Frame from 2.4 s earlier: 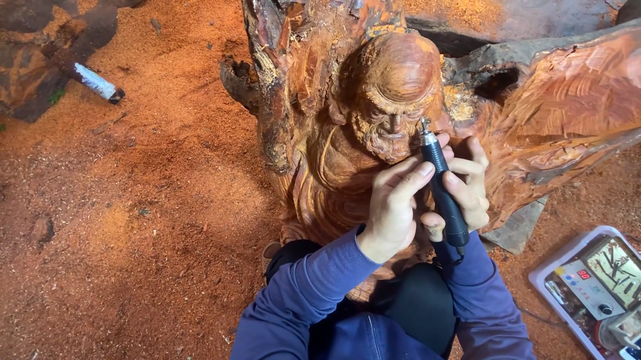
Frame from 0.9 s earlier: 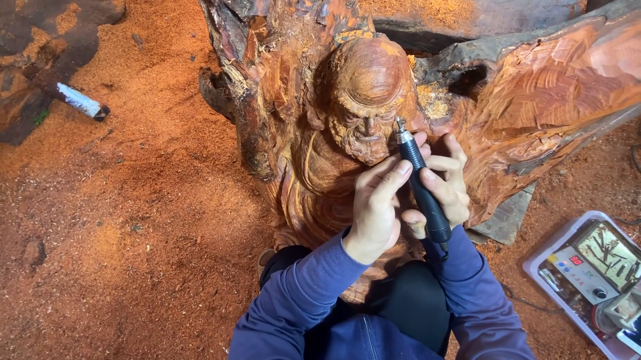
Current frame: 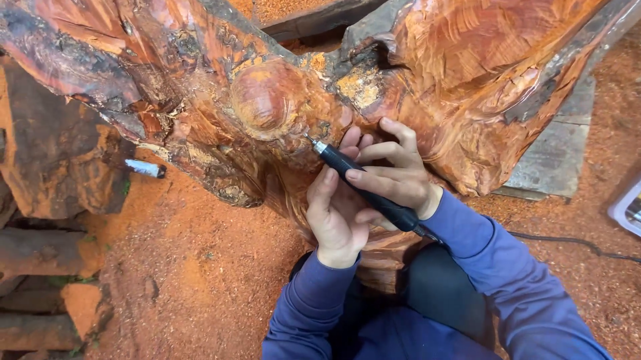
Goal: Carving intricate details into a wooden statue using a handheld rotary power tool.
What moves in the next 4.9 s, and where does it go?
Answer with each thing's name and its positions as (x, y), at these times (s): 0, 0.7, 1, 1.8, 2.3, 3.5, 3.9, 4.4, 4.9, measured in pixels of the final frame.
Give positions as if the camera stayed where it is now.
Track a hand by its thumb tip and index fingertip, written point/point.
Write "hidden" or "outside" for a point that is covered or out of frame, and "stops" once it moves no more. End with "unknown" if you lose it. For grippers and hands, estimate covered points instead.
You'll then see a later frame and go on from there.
black handheld rotary carving tool: (365, 185) (368, 178) (370, 185) (361, 181) (384, 184) (385, 153) (387, 154) (388, 154) (400, 153)
left hand: (334, 173)/(357, 148) (338, 164)/(359, 139) (348, 167)/(370, 146) (338, 167)/(369, 149) (361, 171)/(374, 151) (331, 154)/(342, 144) (339, 155)/(347, 143) (336, 156)/(345, 144) (351, 157)/(356, 138)
right hand: (354, 222)/(347, 174) (355, 210)/(350, 166) (356, 220)/(352, 178) (344, 202)/(344, 174) (380, 217)/(371, 166) (394, 160)/(369, 130) (393, 162)/(367, 131) (396, 163)/(371, 134) (412, 158)/(383, 131)

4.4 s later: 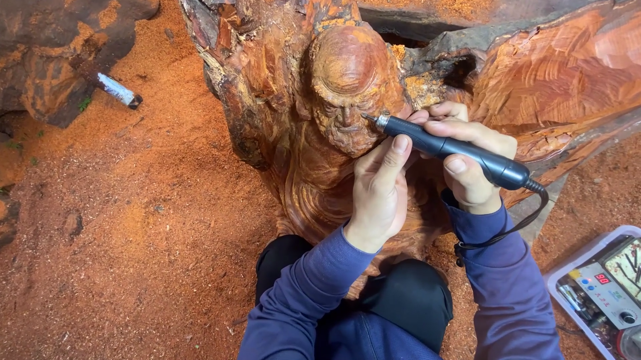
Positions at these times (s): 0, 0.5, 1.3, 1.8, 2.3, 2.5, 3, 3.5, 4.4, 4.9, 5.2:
black handheld rotary carving tool: (452, 150) (461, 154) (456, 150) (459, 151) (459, 150) (461, 151) (462, 151) (466, 150) (467, 125) (471, 128) (472, 128)
left hand: (405, 132)/(419, 123) (416, 139)/(426, 122) (410, 144)/(421, 119) (413, 145)/(422, 120) (413, 145)/(424, 121) (415, 145)/(425, 120) (415, 146)/(425, 120) (419, 146)/(427, 122) (414, 140)/(432, 128) stops
right hand: (449, 162)/(430, 126) (465, 163)/(442, 128) (459, 160)/(443, 128) (461, 160)/(444, 128) (462, 161)/(445, 127) (463, 160)/(447, 127) (465, 159)/(447, 126) (470, 158)/(451, 127) (485, 131)/(453, 105) stops

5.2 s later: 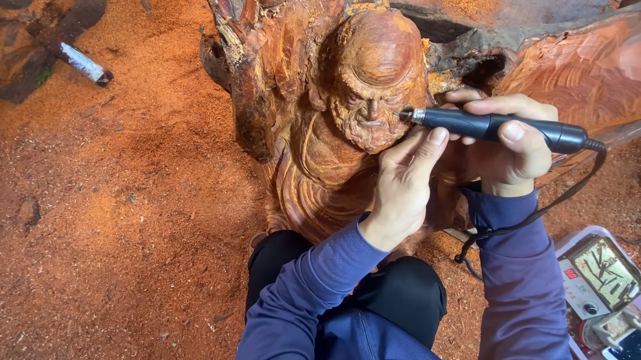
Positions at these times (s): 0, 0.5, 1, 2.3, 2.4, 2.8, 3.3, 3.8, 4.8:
black handheld rotary carving tool: (497, 127) (498, 128) (499, 124) (503, 108) (503, 108) (489, 200) (323, 226) (285, 155) (305, 137)
left hand: (440, 137)/(458, 128) (441, 137)/(458, 130) (443, 141)/(462, 130) (455, 157)/(459, 115) (456, 157)/(459, 115) (449, 177)/(460, 185) (326, 197)/(350, 203) (316, 145)/(324, 137) (333, 127)/(339, 118)
right hand: (511, 131)/(479, 107) (511, 131)/(479, 107) (519, 128)/(482, 104) (524, 104)/(482, 90) (524, 104)/(482, 90) (477, 226)/(479, 173) (333, 260)/(337, 218) (263, 176)/(274, 145) (278, 162)/(285, 136)

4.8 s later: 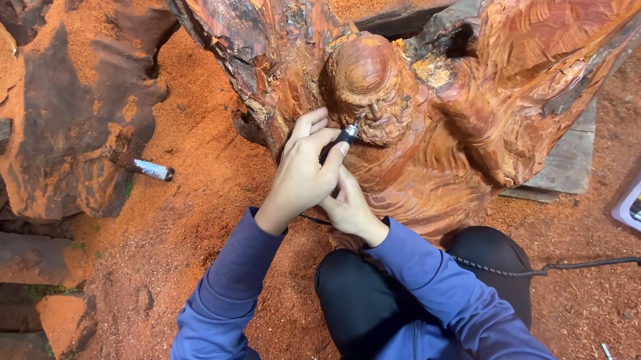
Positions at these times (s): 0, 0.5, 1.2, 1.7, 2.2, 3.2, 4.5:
black handheld rotary carving tool: (324, 163) (327, 166) (327, 167) (328, 168) (334, 175) stops
right hand: (311, 192)/(309, 169) (311, 196)/(309, 170) (314, 195)/(311, 170) (315, 197)/(312, 170) (321, 204)/(328, 166) stops

